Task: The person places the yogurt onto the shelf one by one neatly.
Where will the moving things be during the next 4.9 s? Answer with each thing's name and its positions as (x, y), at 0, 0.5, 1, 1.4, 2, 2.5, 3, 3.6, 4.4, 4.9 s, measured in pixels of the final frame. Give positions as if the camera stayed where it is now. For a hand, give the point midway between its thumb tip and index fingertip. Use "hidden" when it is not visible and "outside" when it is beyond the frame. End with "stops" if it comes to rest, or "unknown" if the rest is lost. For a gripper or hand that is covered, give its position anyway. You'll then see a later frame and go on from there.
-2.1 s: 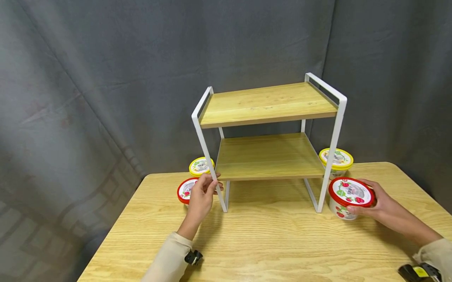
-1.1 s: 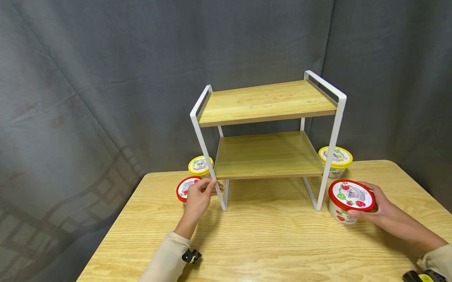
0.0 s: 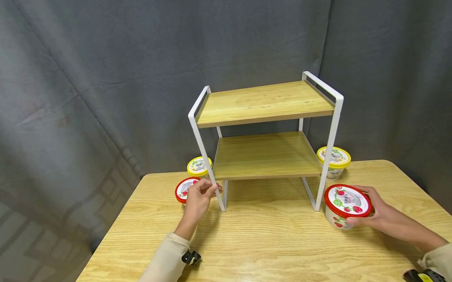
red-lidded strawberry yogurt cup: (346, 205) (346, 207) (346, 207) (344, 208) (342, 213) (339, 215) (335, 216) (330, 217) (326, 217) (326, 215)
right hand: (358, 203) (357, 204) (360, 203) (357, 206) (352, 210) (347, 213) (343, 216) (337, 217) (333, 216) (333, 213)

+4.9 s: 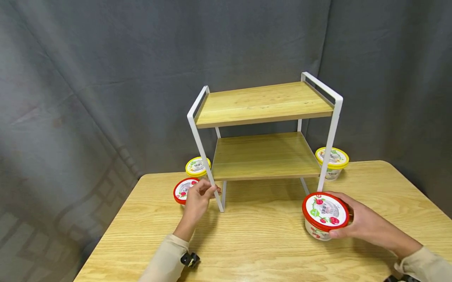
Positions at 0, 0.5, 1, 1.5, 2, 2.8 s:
red-lidded strawberry yogurt cup: (324, 215) (326, 212) (327, 209) (328, 205) (328, 202) (331, 198)
right hand: (332, 213) (333, 209) (335, 205) (336, 203) (336, 199) (340, 195)

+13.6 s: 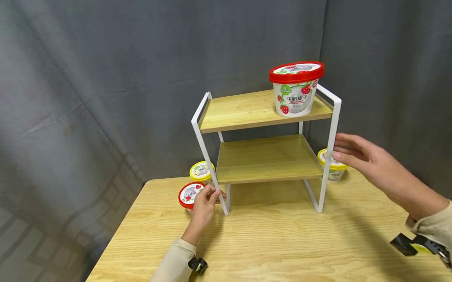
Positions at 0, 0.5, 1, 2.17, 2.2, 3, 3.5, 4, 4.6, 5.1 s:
yellow-lidded yogurt cup: (334, 164) (334, 164) (334, 164) (334, 164) (334, 164) (334, 163) (333, 163) (337, 168) (341, 174) (343, 179)
right hand: (340, 145) (335, 188) (344, 196) (347, 173) (347, 172) (343, 159) (343, 158) (345, 163) (347, 171) (349, 177)

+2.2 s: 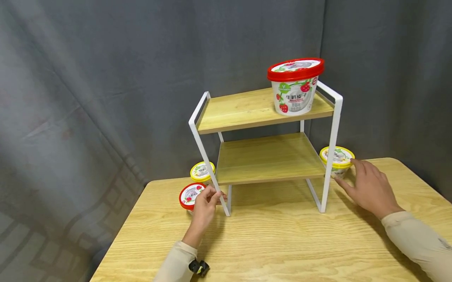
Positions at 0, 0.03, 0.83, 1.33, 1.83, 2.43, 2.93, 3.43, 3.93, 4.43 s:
yellow-lidded yogurt cup: (338, 161) (338, 161) (336, 161) (336, 161) (340, 166) (344, 172) (346, 178) (348, 185) (350, 191) (353, 199)
right hand: (350, 172) (350, 171) (347, 157) (346, 156) (349, 162) (350, 170) (353, 176) (357, 183) (359, 190) (362, 198)

